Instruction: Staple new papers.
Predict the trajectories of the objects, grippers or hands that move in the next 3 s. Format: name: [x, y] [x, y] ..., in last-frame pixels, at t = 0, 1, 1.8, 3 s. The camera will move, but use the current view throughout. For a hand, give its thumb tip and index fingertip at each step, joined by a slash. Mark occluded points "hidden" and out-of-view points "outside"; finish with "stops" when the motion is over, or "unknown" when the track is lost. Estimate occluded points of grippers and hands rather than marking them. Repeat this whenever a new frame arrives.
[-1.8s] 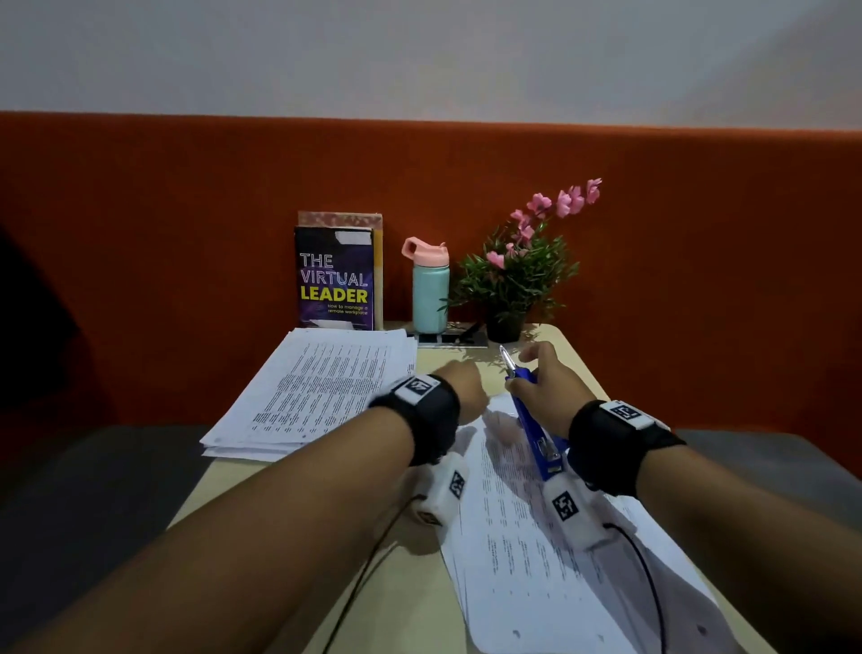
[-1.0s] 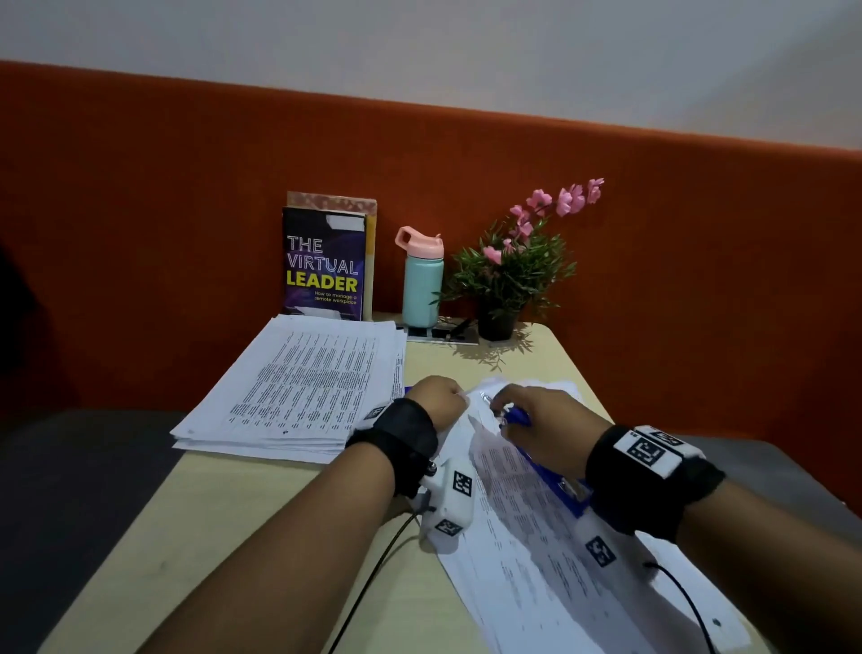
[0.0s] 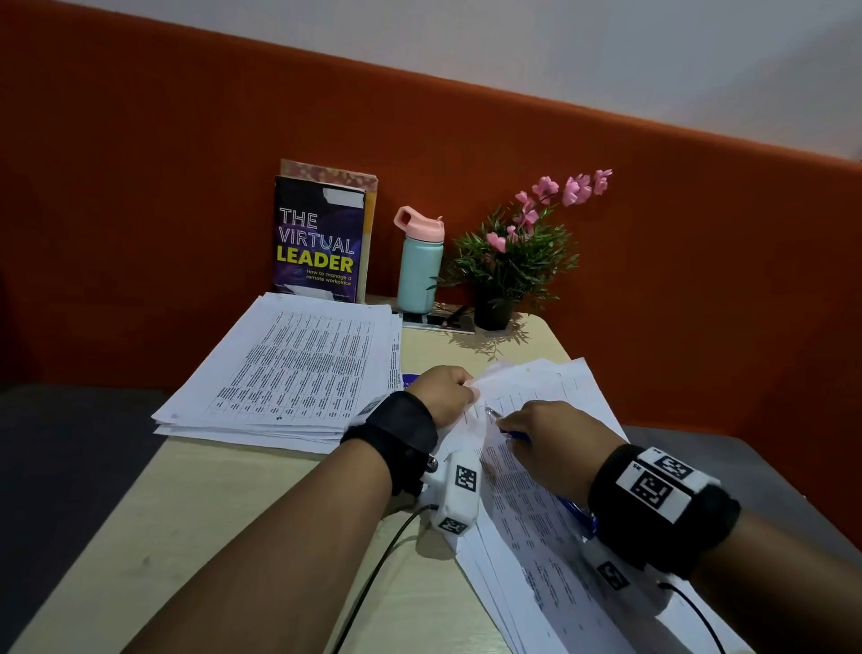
blue stapler: [550, 480] [539, 469] [551, 475] [536, 454]
set of printed white sheets: [568, 519] [561, 505] [550, 510] [564, 509]
left hand: [477, 391]/[477, 396] [457, 387]/[466, 395] [496, 392]/[490, 399] [478, 401]/[481, 403]
right hand: [515, 431]/[508, 440] [505, 416]/[479, 397] [523, 420]/[499, 412] [510, 411]/[481, 376]

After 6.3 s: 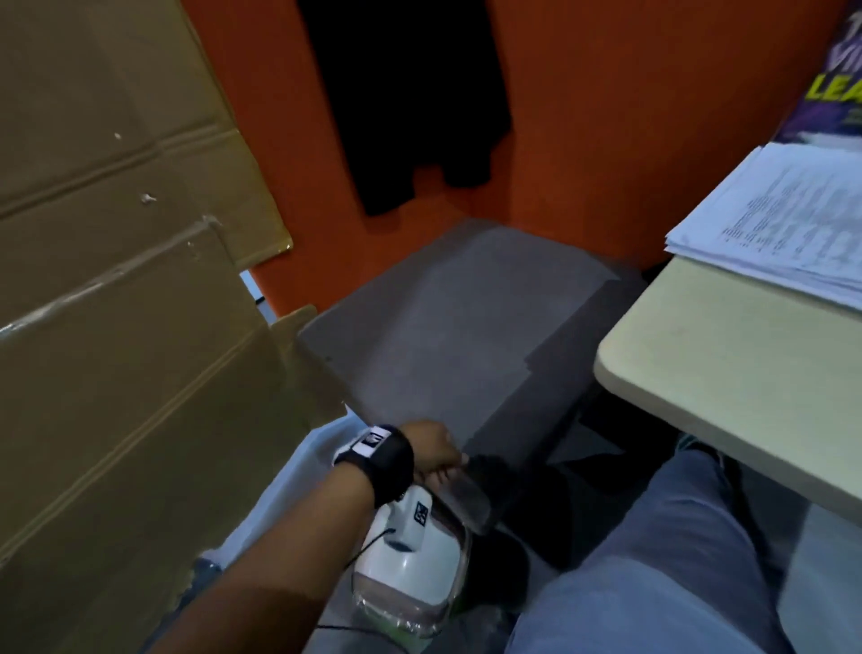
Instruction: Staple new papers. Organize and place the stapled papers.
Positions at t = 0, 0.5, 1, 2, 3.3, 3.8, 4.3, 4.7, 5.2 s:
set of printed white sheets: [824, 593] [824, 593] outside outside outside outside outside outside outside

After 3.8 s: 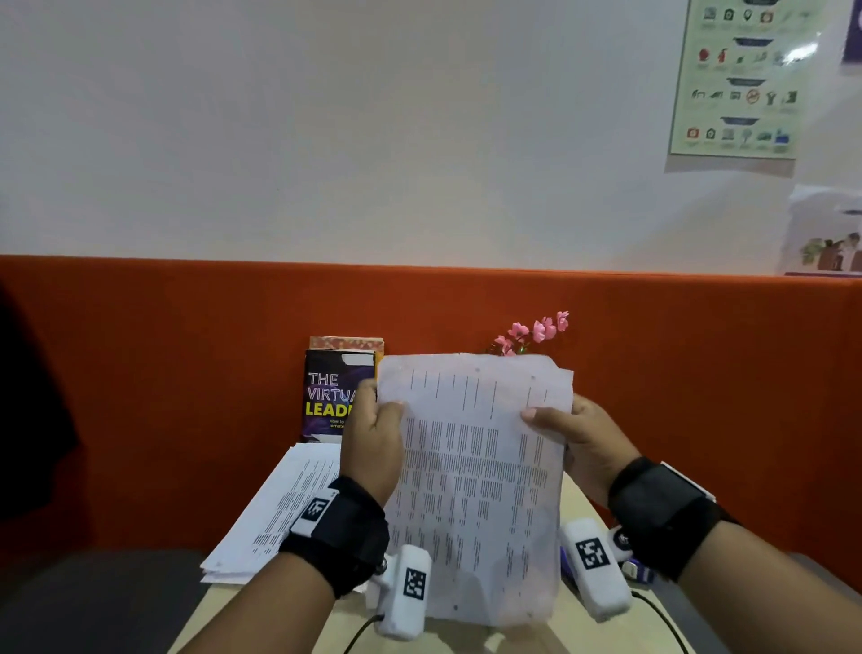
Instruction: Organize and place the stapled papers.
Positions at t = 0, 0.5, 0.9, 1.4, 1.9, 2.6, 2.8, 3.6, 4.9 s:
set of printed white sheets: [471, 483] [479, 445] [479, 469] [478, 468] [483, 490] [500, 518] [498, 519] [491, 518] [502, 529]
left hand: [395, 400]/[404, 402] [405, 371]/[411, 370] [405, 398]/[411, 405] [406, 394]/[413, 402] [405, 400]/[410, 412] [433, 406]/[437, 437] [424, 402]/[429, 433] [428, 404]/[444, 427] [442, 419]/[442, 441]
right hand: [528, 419]/[517, 395] [528, 394]/[521, 369] [517, 423]/[513, 394] [523, 422]/[513, 397] [552, 376]/[544, 358] [466, 365]/[458, 363] [483, 361]/[474, 362] [450, 380]/[454, 382] [440, 377]/[428, 382]

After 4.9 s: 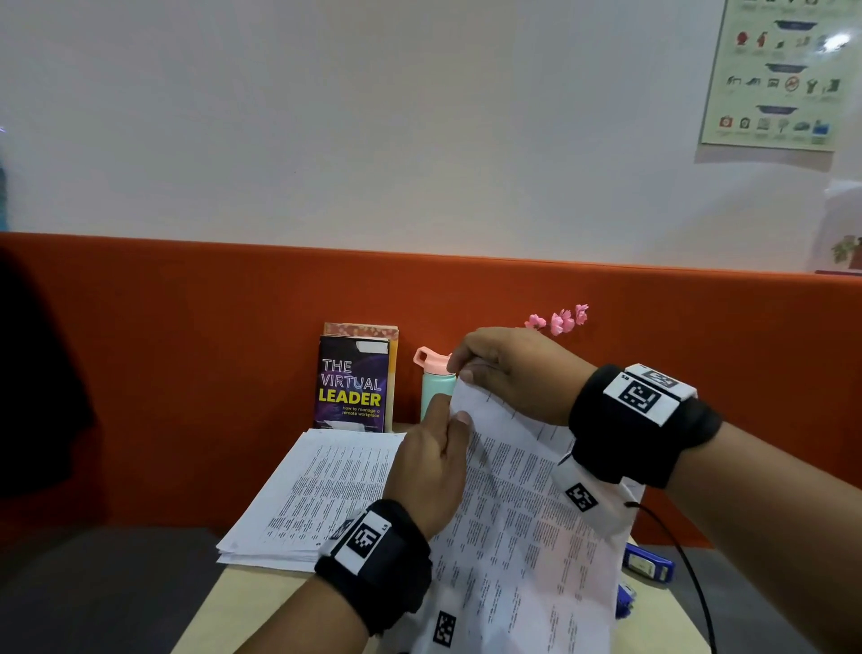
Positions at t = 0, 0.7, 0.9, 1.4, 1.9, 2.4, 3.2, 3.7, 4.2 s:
blue stapler: [622, 596] [622, 596] [571, 550] [578, 363] [511, 356] [501, 356] [427, 467] [443, 464] [468, 471]
set of printed white sheets: [523, 523] [455, 520] [451, 518] [484, 523] [537, 560] [547, 555] [348, 494] stops
left hand: [466, 411]/[464, 433] [385, 432]/[382, 445] [381, 430]/[377, 445] [419, 436]/[414, 446] [477, 450]/[471, 456] [481, 457]/[471, 458] [296, 438]/[310, 440] [304, 451]/[297, 455] [312, 460]/[297, 462]
right hand: [464, 367]/[452, 372] [549, 512]/[596, 522] [556, 571]/[590, 547] [597, 327]/[589, 345] [507, 304]/[508, 342] [504, 305]/[505, 341] [505, 500]/[526, 511] [493, 541]/[509, 536] [526, 493]/[542, 501]

